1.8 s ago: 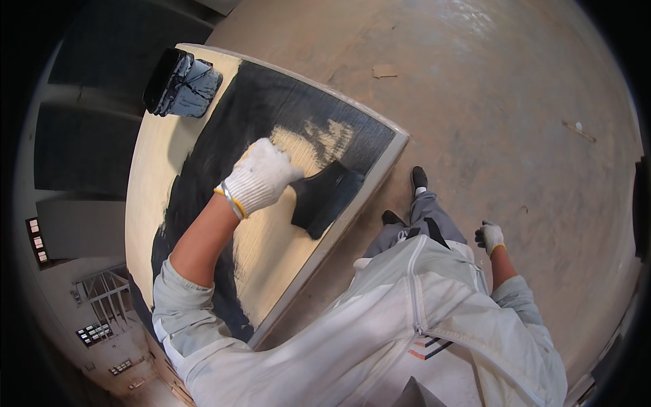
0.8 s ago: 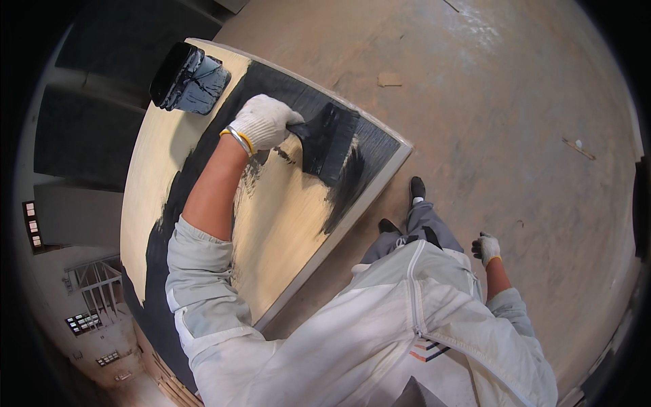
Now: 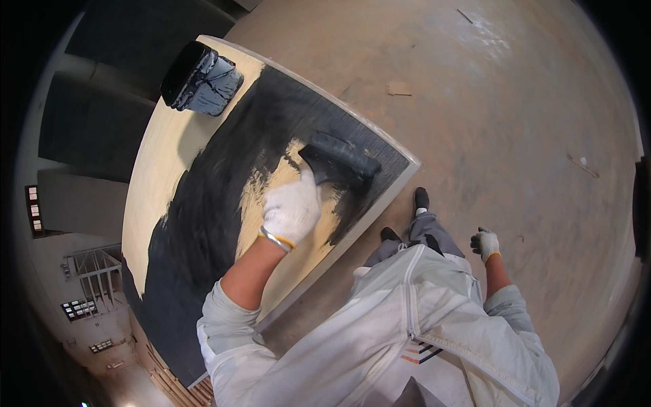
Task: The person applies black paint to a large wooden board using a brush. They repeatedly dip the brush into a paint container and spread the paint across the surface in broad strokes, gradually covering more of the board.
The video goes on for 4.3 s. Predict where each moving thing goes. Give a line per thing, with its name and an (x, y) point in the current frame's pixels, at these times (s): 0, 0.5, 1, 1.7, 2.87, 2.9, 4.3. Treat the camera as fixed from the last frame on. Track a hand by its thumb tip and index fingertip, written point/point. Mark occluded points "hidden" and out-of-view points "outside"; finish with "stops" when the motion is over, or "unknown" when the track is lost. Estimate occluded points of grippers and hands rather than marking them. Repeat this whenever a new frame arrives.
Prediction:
wide black paint brush: (334, 167) (334, 170) (334, 176) (324, 171) (290, 168) (290, 161) (284, 171)
left hand: (314, 190)/(303, 180) (315, 191)/(303, 181) (314, 197)/(303, 190) (299, 185)/(289, 177) (275, 186)/(267, 184) (272, 179)/(264, 178) (262, 188)/(255, 185)
right hand: (477, 232)/(478, 225) (477, 249)/(475, 244) (477, 236)/(473, 235) (475, 252)/(472, 249) (486, 241)/(483, 242) (485, 241)/(481, 241) (477, 237)/(474, 241)

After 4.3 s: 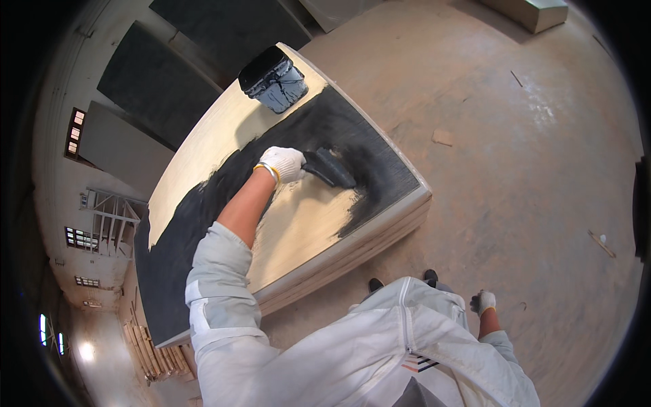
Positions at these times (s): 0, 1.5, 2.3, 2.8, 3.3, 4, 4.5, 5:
wide black paint brush: (323, 167) (332, 187) (314, 177) (327, 173) (295, 166) (316, 159) (309, 159) (327, 191)
left hand: (302, 174)/(297, 170) (309, 194)/(304, 190) (295, 184)/(292, 182) (306, 179)/(300, 174) (278, 176)/(275, 174) (301, 169)/(300, 167) (295, 169)/(296, 168) (312, 207)/(310, 208)

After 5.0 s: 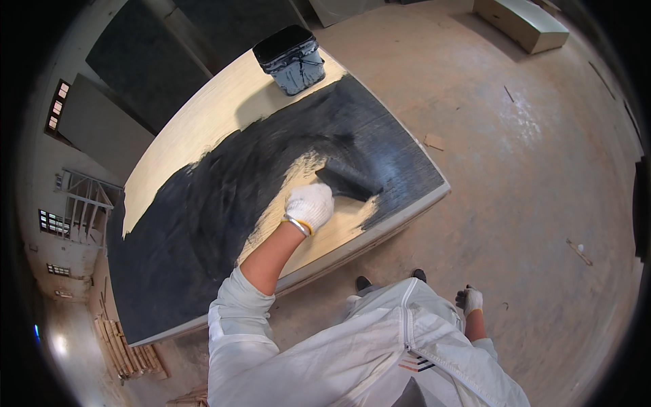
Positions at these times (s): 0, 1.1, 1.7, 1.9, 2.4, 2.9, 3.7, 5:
wide black paint brush: (343, 182) (381, 160) (301, 22) (290, 14) (286, 48) (291, 37) (352, 166) (314, 161)
left hand: (327, 199)/(322, 200) (316, 258)/(312, 244) (308, 258)/(297, 246) (306, 257)/(295, 245) (319, 248)/(303, 239) (314, 243)/(301, 235) (345, 327)/(329, 327) (359, 360)/(357, 358)
right hand: (465, 289)/(464, 284) (392, 182)/(397, 161) (338, 31)/(323, 20) (311, 10)/(301, 8) (299, 47)/(299, 46) (293, 27)/(292, 29) (388, 162)/(369, 151) (331, 163)/(330, 158)

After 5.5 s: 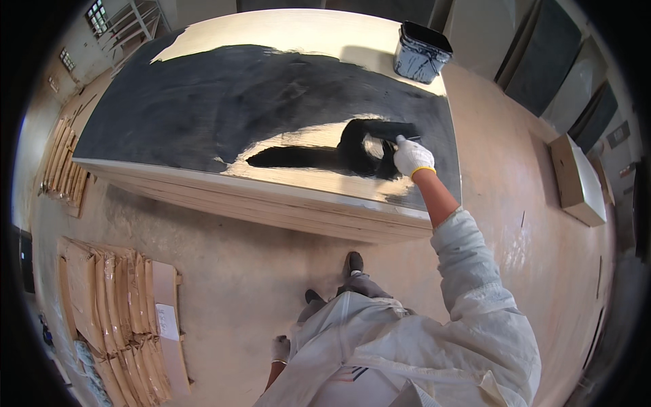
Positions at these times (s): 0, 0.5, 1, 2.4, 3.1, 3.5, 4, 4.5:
wide black paint brush: (392, 133) (399, 165) (405, 161) (405, 184) (305, 155) (304, 134) (280, 156) (281, 155)
left hand: (286, 338)/(285, 335) (282, 337)/(281, 334) (302, 345)/(300, 344) (287, 352)/(289, 350) (282, 349)/(284, 347) (304, 351)/(305, 351) (288, 338)/(291, 337) (298, 345)/(301, 344)
right hand: (401, 152)/(399, 146) (418, 181)/(413, 172) (419, 175)/(414, 163) (422, 205)/(419, 191) (320, 166)/(316, 159) (320, 148)/(321, 146) (296, 164)/(297, 160) (295, 164)/(296, 158)

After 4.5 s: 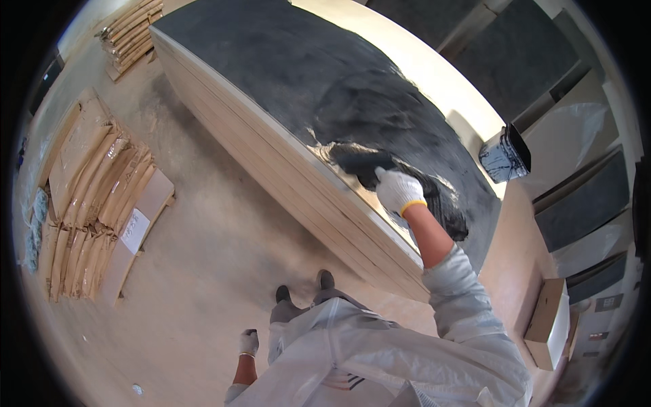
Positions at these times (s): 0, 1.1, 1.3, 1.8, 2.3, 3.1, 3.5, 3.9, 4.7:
wide black paint brush: (370, 168) (442, 187) (451, 191) (442, 189) (446, 237) (336, 141) (327, 137) (324, 145) (322, 143)
left hand: (255, 330)/(257, 330) (246, 306)/(249, 305) (249, 309)/(252, 309) (247, 328)/(248, 327) (283, 343)/(284, 342) (326, 381)/(325, 378) (311, 375)/(309, 372) stops
right hand: (379, 183)/(379, 178) (446, 204)/(445, 197) (454, 211)/(455, 207) (455, 212)/(452, 197) (470, 235)/(458, 234) (361, 124)/(339, 128) (359, 119)/(337, 125) (352, 125)/(335, 133) (345, 121)/(324, 131)

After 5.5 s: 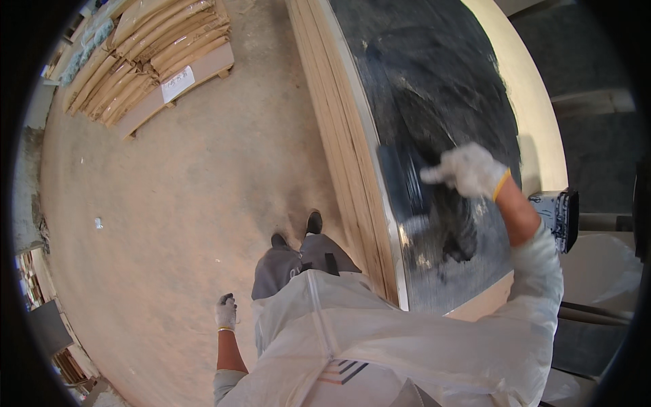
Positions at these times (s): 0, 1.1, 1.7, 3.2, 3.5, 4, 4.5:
wide black paint brush: (410, 180) (431, 239) (412, 214) (393, 112) (383, 64) (384, 41) (383, 56)
left hand: (231, 297)/(234, 293) (260, 325)/(261, 321) (245, 306)/(247, 302) (221, 267)/(223, 263) (242, 279)/(243, 279) (203, 167)/(207, 164) (252, 117)/(257, 118)
right hand: (450, 176)/(428, 174) (473, 240)/(449, 233) (462, 215)/(432, 207) (440, 108)/(409, 110) (425, 61)/(396, 60) (423, 46)/(399, 42) (416, 71)/(400, 60)

